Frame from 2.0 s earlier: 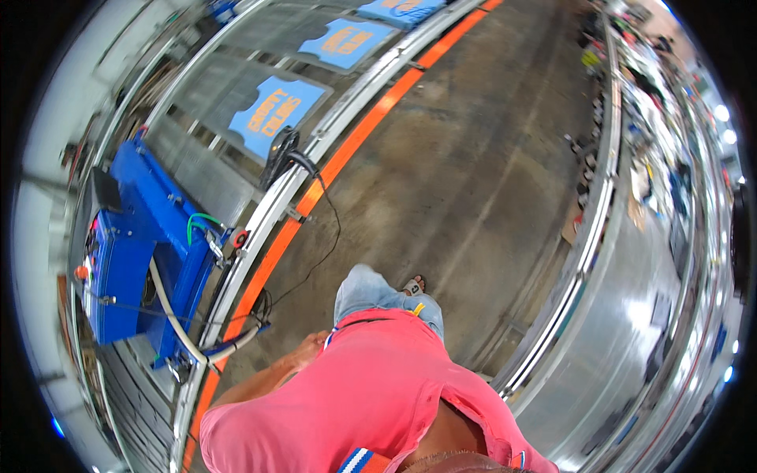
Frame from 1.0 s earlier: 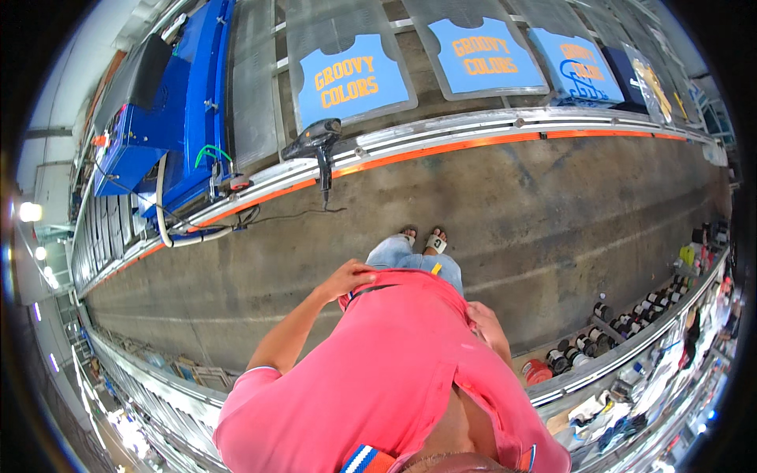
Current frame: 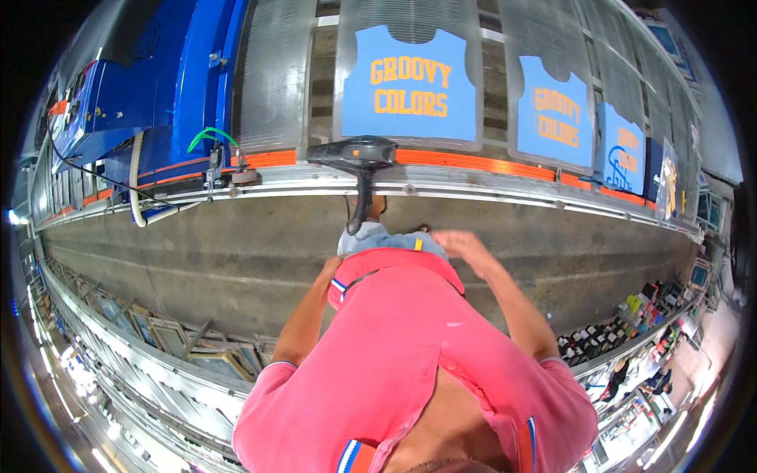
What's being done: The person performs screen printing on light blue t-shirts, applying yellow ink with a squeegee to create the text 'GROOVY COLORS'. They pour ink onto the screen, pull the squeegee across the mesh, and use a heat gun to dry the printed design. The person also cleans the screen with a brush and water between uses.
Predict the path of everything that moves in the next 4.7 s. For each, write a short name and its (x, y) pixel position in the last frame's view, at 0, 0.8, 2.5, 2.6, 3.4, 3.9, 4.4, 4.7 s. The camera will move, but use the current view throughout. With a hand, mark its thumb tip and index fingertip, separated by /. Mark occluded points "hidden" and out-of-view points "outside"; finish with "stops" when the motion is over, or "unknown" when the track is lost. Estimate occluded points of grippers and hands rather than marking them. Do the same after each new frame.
black hair dryer: (357, 154) (368, 126) (447, 200) (452, 202) (436, 133) (452, 116) stops
left hand: (351, 264)/(345, 267) (359, 260)/(354, 257) (302, 217)/(315, 233) (304, 212)/(317, 225) (349, 92)/(362, 98) (343, 104)/(344, 107) (333, 107)/(327, 103) (352, 122)/(341, 104)
right hand: (442, 240)/(434, 240) (370, 158)/(370, 158) (466, 231)/(456, 205) (469, 230)/(461, 206) (432, 178)/(438, 173) (440, 161)/(444, 155) stops

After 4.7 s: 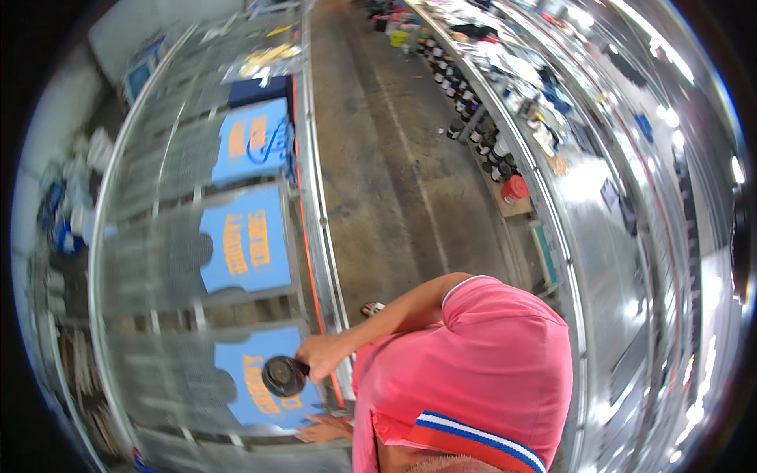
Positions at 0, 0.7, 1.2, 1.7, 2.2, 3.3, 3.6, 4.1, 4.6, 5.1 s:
black hair dryer: (284, 376) (285, 365) (279, 363) (261, 358) (257, 370) (244, 357) (249, 345) (279, 350) (286, 364) (279, 361)
left hand: (309, 414)/(297, 427) (304, 395)/(289, 412) (311, 419)/(297, 436) (437, 371)/(429, 372) (420, 398)/(400, 404) (407, 374)/(402, 373) (391, 360)/(387, 358) (399, 379)/(403, 368) (321, 415)/(306, 428) (306, 391)/(290, 412)
right hand: (318, 378)/(313, 370) (312, 371)/(309, 367) (307, 369)/(302, 366) (291, 362)/(286, 359) (287, 370)/(280, 365) (271, 348)/(267, 346) (278, 334)/(274, 333) (309, 351)/(304, 348) (313, 367)/(312, 363) (304, 369)/(304, 365)

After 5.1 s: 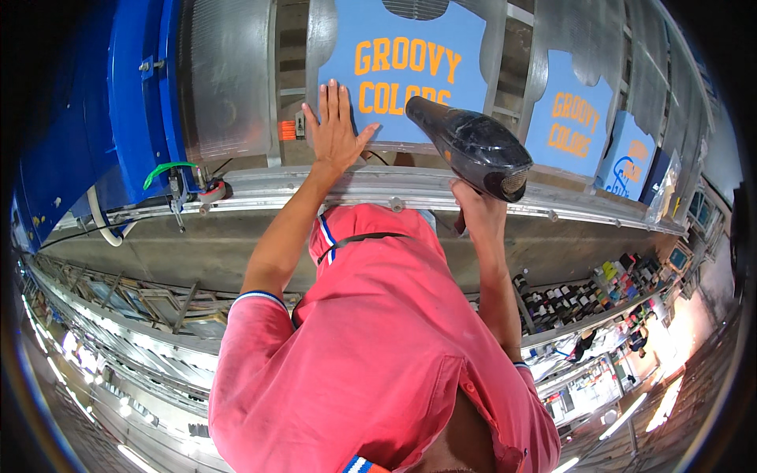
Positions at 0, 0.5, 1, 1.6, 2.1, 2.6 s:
black hair dryer: (473, 145) (458, 129) (444, 116) (418, 120) (475, 157) (465, 160)
left hand: (378, 123)/(343, 89) (383, 120)/(346, 81) (374, 119)/(336, 84) (359, 122)/(323, 89) (365, 122)/(340, 88) (370, 125)/(344, 88)
right hand: (456, 182)/(458, 178) (443, 165)/(447, 160) (432, 151)/(435, 143) (410, 159)/(414, 150) (455, 188)/(458, 183) (445, 190)/(450, 178)

